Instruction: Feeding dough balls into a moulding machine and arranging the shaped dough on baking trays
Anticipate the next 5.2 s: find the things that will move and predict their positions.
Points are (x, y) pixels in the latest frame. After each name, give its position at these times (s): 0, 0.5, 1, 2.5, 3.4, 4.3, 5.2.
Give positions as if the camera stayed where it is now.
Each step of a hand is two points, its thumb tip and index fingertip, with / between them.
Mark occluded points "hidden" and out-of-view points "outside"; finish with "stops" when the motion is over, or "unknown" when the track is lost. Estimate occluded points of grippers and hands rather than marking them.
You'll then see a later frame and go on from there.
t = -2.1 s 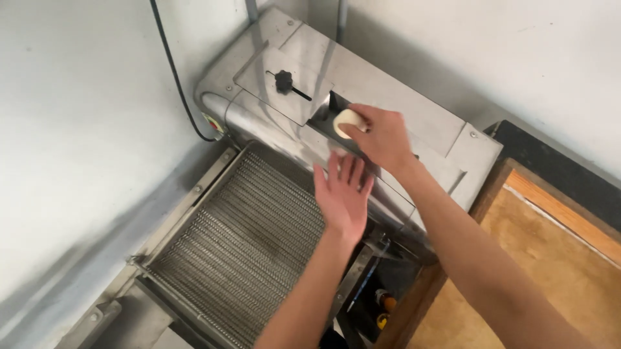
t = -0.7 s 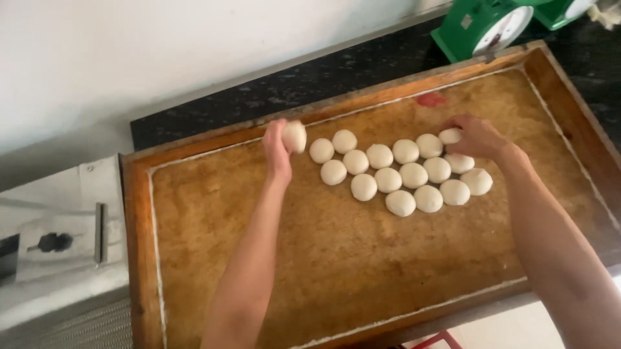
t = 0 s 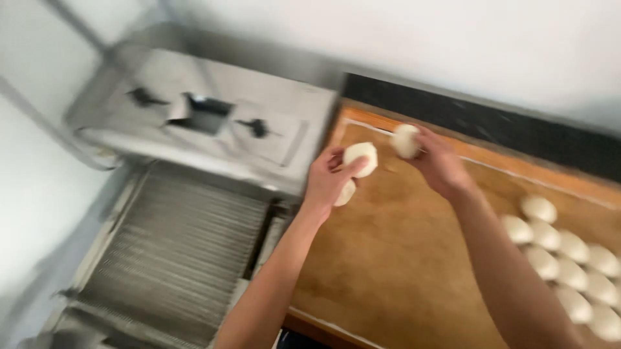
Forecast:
dough ball: (406, 141) (196, 129) hidden hidden hidden hidden hidden
dough ball: (343, 192) (197, 197) (220, 170) hidden hidden hidden hidden
dough ball: (360, 158) (183, 166) (194, 118) hidden hidden hidden hidden
left hand: (366, 162)/(351, 150) (170, 162)/(197, 162) (175, 160)/(211, 144) outside outside unknown
right hand: (413, 136)/(406, 123) (194, 117)/(193, 109) (196, 122)/(194, 111) outside outside unknown

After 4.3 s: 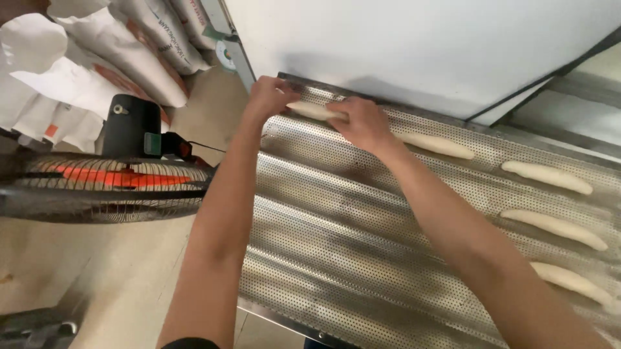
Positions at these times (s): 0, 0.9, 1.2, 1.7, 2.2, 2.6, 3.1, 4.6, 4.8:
shaped dough roll: hidden (584, 296) outside (493, 218) (431, 188) (422, 186) stops
left hand: (304, 100)/(296, 95) (617, 223)/(609, 216) outside (485, 200)/(468, 196) (406, 172)/(388, 174) (512, 200)/(502, 194) outside (603, 267)/(592, 256) outside
right hand: (332, 120)/(325, 105) (596, 313)/(598, 314) outside (510, 236)/(505, 207) (619, 224)/(617, 208) (615, 321)/(617, 311) outside (579, 290)/(579, 308) (576, 285)/(593, 292)

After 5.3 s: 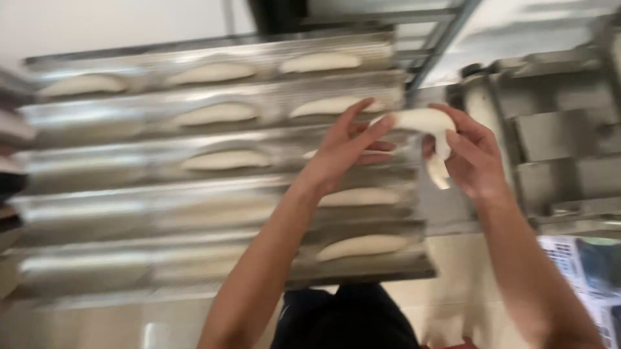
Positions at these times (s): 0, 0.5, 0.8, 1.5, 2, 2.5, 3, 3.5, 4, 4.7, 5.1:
shaped dough roll: (424, 120) (222, 211) stops
shaped dough roll: hidden hidden hidden (428, 158) (468, 147) (262, 262) (230, 264) (222, 267) stops
shaped dough roll: hidden hidden hidden (441, 170) (441, 170) (437, 167) (434, 165) (431, 164) (449, 148) (26, 162) outside
left hand: (390, 120)/(371, 102) (194, 204)/(196, 200) (188, 193)/(177, 191) (368, 162)/(364, 161) (405, 169)/(397, 158) (228, 264)/(236, 249) (199, 276)/(202, 268) (302, 210)/(303, 200) (390, 162)/(375, 119) (64, 136)/(82, 129) (55, 128)/(52, 125)
right hand: (446, 134)/(436, 108) (231, 226)/(221, 204) (266, 219)/(257, 199) (421, 158)/(436, 159) (482, 141)/(467, 150) (270, 282)/(262, 250) (288, 244)/(285, 227) (432, 175)/(443, 163) (457, 137)/(443, 142) (103, 167)/(98, 138) (97, 144)/(84, 120)

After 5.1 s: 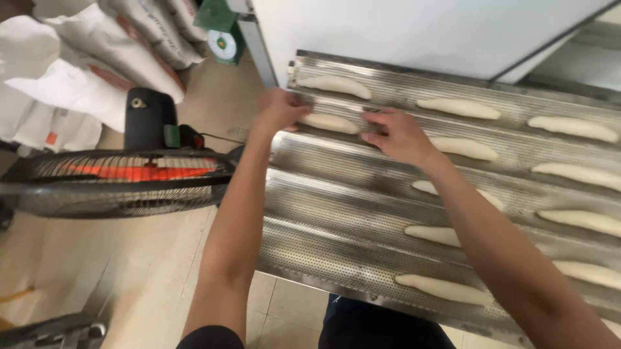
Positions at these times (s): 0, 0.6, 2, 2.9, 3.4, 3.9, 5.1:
shaped dough roll: (328, 122) (470, 187) hidden hidden hidden hidden hidden
left hand: (312, 113)/(304, 108) outside outside outside outside outside outside
right hand: (365, 140)/(359, 116) outside outside outside outside outside outside

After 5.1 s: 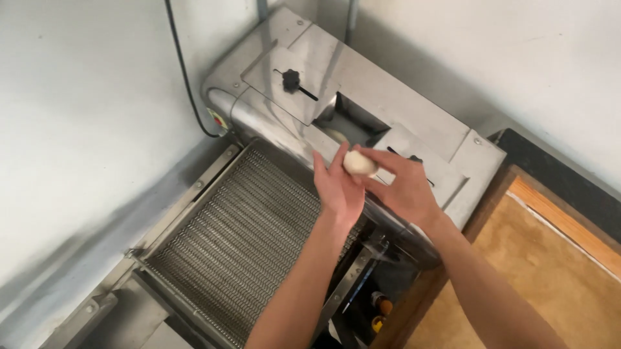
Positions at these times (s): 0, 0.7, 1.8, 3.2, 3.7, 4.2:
dough ball: hidden hidden outside (353, 146) hidden hidden
dough ball: hidden hidden hidden (354, 185) (346, 162) (333, 135)
left hand: (311, 154)/(347, 145) (545, 247)/(540, 243) outside (319, 145)/(331, 134) (304, 155)/(338, 139) (299, 202)/(331, 191)
right hand: (356, 180)/(359, 146) (549, 226)/(549, 212) outside (355, 143)/(358, 125) (353, 154)/(352, 135) (387, 131)/(385, 118)

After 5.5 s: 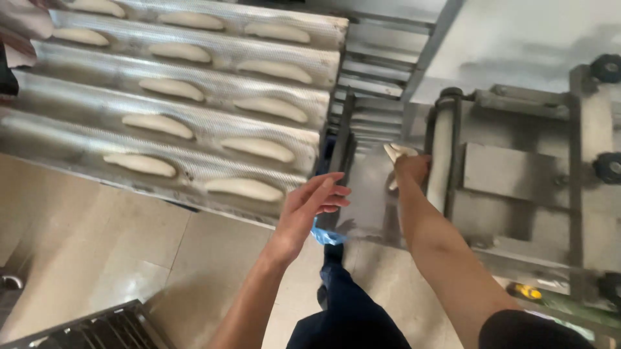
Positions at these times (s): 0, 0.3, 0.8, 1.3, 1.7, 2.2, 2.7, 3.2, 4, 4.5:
shaped dough roll: (402, 152) (404, 110) (126, 64) (67, 65) (61, 69) stops
shaped dough roll: hidden hidden hidden hidden hidden (394, 155) (240, 61) (52, 100) (45, 102) (45, 102)
left hand: (329, 179)/(342, 176) (321, 99)/(334, 102) (125, 49)/(141, 54) (72, 59)/(70, 62) (93, 17)/(97, 16) (256, 71)/(265, 69) (201, 34)/(236, 44) (37, 86)/(46, 88) (131, 48)/(135, 49) (233, 83)/(242, 83)
right hand: (397, 153)/(426, 158) (406, 118)/(416, 108) (156, 70)/(152, 59) (88, 76)/(88, 61) (330, 39)/(337, 32) (389, 164)/(405, 156) (262, 67)/(261, 58) (48, 109)/(48, 98) (426, 164)/(428, 172) (405, 157)/(414, 166)

